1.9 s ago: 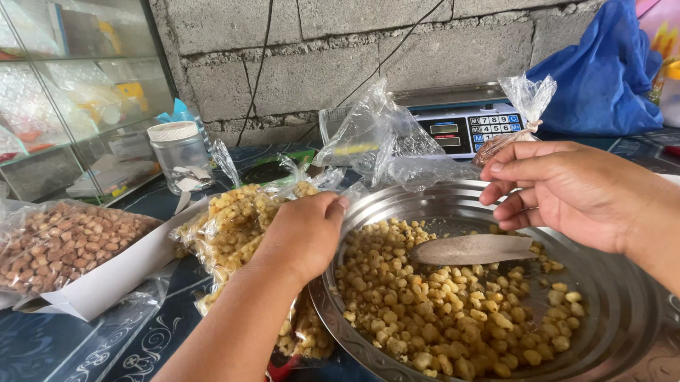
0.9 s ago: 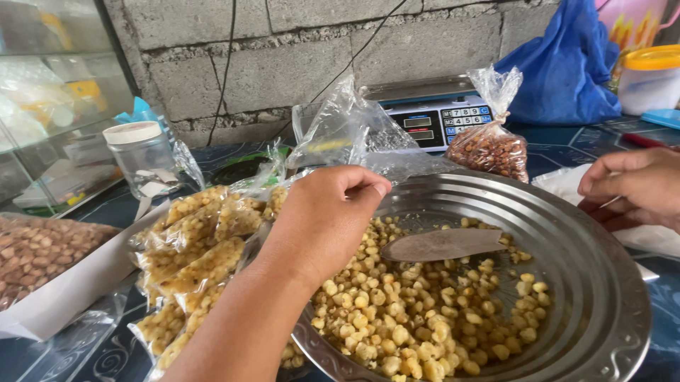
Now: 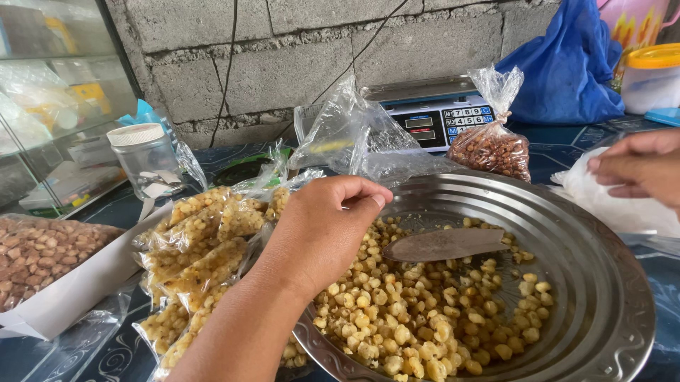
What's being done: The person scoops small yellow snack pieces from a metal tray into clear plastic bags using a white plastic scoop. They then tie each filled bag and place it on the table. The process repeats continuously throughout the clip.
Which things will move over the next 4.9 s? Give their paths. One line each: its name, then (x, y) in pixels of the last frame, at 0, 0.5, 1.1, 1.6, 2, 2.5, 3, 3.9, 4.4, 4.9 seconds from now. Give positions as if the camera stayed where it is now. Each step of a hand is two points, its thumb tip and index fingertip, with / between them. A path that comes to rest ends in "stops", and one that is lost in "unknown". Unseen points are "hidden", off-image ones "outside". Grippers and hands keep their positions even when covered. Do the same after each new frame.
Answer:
narrow clear plastic bag: hidden hidden (435, 241) (433, 265) (487, 88) (365, 152) (302, 164) (384, 279) (377, 275) (380, 274)
left hand: (382, 196)/(386, 200) (385, 179)/(395, 177) (397, 148)/(424, 175) (395, 155)/(425, 177) (418, 197)/(419, 204) (248, 134)/(242, 130) (319, 168)/(299, 126) (373, 172)/(371, 201) (372, 186)/(366, 220) (372, 184)/(375, 226)
right hand: (596, 166)/(599, 165) (589, 84)/(583, 90) (443, 152)/(436, 165) (432, 125)/(423, 137) (559, 37)/(555, 45) (495, 159)/(499, 163) (413, 154)/(392, 193) (405, 187)/(406, 221) (399, 198)/(398, 230) (403, 193)/(404, 224)

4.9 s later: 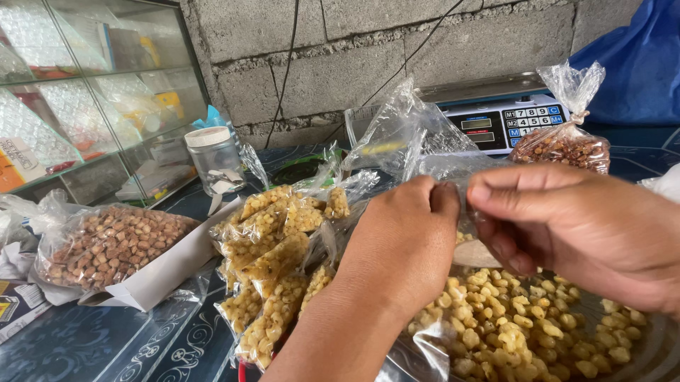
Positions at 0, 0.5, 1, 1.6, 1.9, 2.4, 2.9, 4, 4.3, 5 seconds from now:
white plastic scoop: (476, 255) (476, 255) (476, 255) (476, 255) (476, 255) (492, 234) (492, 212) (520, 250) (498, 282) (488, 280)
narrow clear plastic bag: (448, 276) (455, 280) (453, 281) (452, 275) (385, 267) (356, 284) (358, 297) (367, 303) (374, 304) (373, 310)
left hand: (446, 186)/(444, 227) (456, 200)/(445, 235) (448, 203)/(440, 238) (484, 228)/(450, 267) (404, 193)/(397, 230) (370, 215)/(373, 237) (372, 231)/(376, 256) (397, 231)/(391, 258) (410, 230)/(403, 257) (406, 240)/(403, 263)
right hand: (473, 196)/(473, 227) (483, 212)/(500, 242) (488, 198)/(483, 233) (506, 194)/(497, 209) (555, 210)/(560, 203) (539, 218)/(543, 219) (527, 190)/(504, 182) (545, 224)/(533, 225) (502, 262)/(485, 259) (504, 261)/(491, 243)

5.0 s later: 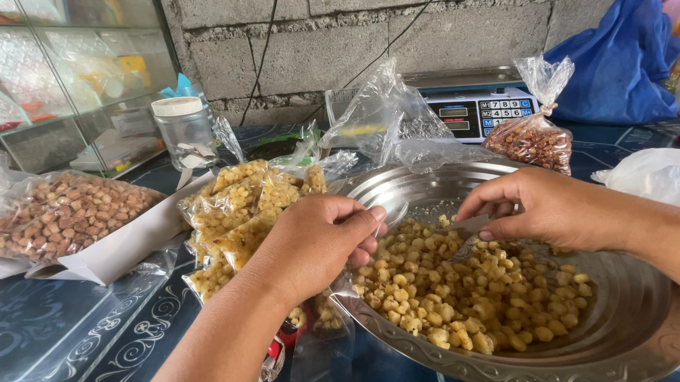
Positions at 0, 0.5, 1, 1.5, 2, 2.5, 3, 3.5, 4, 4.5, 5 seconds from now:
white plastic scoop: (470, 233) (460, 240) (484, 183) (498, 150) (476, 178) (470, 184) (465, 184) (474, 178) (453, 187) (463, 160) (473, 133)
narrow clear plastic bag: (348, 281) (347, 280) (350, 282) (385, 258) (396, 258) (387, 269) (399, 270) (400, 273) (407, 271) (397, 267) (403, 237)
left hand: (384, 212)/(379, 237) (384, 209)/(376, 237) (396, 207)/(389, 227) (422, 212)/(407, 207) (437, 209)/(416, 208) (444, 206)/(413, 207) (456, 223)/(425, 212) (457, 223)/(428, 223) (470, 218)/(434, 209) (464, 230)/(430, 187) (446, 209)/(439, 212)
right hand: (475, 238)/(463, 222) (480, 230)/(474, 230) (536, 161)/(525, 159) (554, 120)/(545, 124) (526, 144)/(517, 147) (508, 165)/(504, 168) (503, 161)/(495, 159) (514, 153)/(505, 151) (482, 166)/(475, 164) (509, 105)/(497, 106) (522, 86)/(508, 82)

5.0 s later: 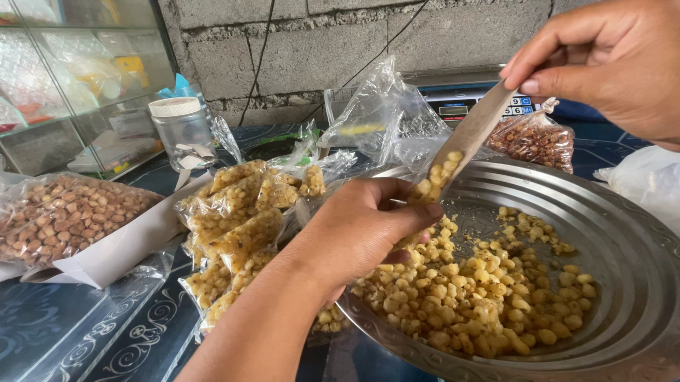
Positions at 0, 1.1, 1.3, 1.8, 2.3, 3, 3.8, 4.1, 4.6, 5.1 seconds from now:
white plastic scoop: (470, 136) (550, 179) (532, 216) (483, 248) (508, 117) (474, 132) (463, 132) (509, 89) (474, 233) (508, 153)
narrow clear plastic bag: (402, 239) (387, 235) (382, 236) (383, 237) (393, 237) (401, 234) (405, 249) (404, 246) (386, 243) (388, 242)
left hand: (445, 211)/(438, 214) (407, 206)/(416, 214) (395, 205)/(407, 215) (401, 207)/(413, 215) (420, 221)/(424, 221) (435, 221)/(426, 210) (450, 199)/(450, 214) (428, 189)/(443, 214) (388, 187)/(415, 201) (400, 189)/(419, 199)
right hand: (520, 88)/(506, 84) (583, 132)/(574, 126) (568, 180)/(561, 174) (519, 227)/(512, 224) (574, 88)/(559, 88) (530, 85)/(514, 79) (517, 72)/(501, 74) (577, 51)/(568, 50) (506, 217)/(498, 215) (564, 127)/(548, 127)

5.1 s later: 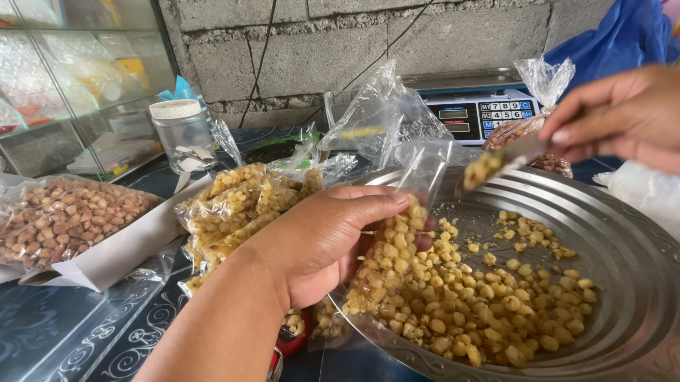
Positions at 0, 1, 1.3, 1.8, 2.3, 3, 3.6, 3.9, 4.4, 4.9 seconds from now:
white plastic scoop: (510, 157) (499, 118) (509, 230) (510, 238) stops
narrow clear plastic bag: (390, 247) (405, 240) (406, 219) (450, 209) (463, 198) (486, 216) (460, 230) (472, 232) (409, 227) (366, 240)
left hand: (401, 194)/(421, 204) (410, 189)/(428, 205) (391, 163)/(426, 178) (462, 185)/(471, 194) (478, 202)/(462, 191) (494, 139)/(523, 152) (462, 158)/(475, 178) (439, 144)/(484, 183) (424, 173)/(455, 196) (421, 190)/(417, 231)
right hand: (567, 131)/(551, 131) (568, 99)/(551, 99) (536, 178)/(530, 179) (482, 104)/(469, 120) (499, 56)/(493, 78) (506, 31)/(499, 43) (511, 77)/(470, 127) (466, 108)/(454, 129) (486, 118)/(475, 131) (479, 154)/(464, 127)

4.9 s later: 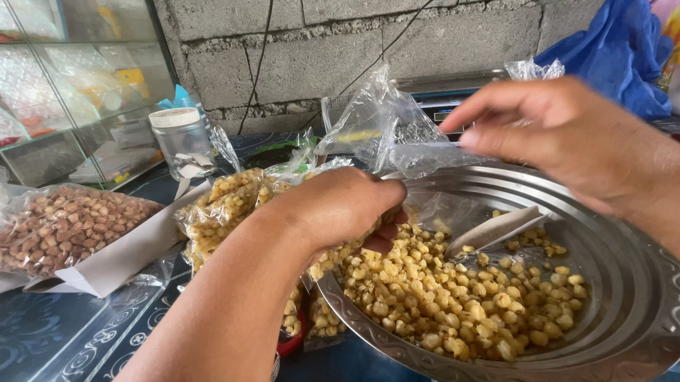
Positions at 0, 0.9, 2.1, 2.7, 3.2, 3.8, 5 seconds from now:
narrow clear plastic bag: (356, 239) (370, 238) (286, 226) (336, 224) (353, 235) (360, 223) (410, 118)
left hand: (408, 188)/(406, 229) (378, 171)/(407, 185) (319, 155)/(323, 178) (370, 159)/(382, 189) (399, 146)/(403, 202) (386, 134)/(395, 190) (388, 82)/(392, 103)
right hand: (464, 152)/(450, 126) (449, 192)/(432, 187) (474, 184)/(473, 184) (440, 164)/(451, 194) (472, 133)/(461, 194) (456, 157)/(457, 198) (508, 71)/(504, 115)

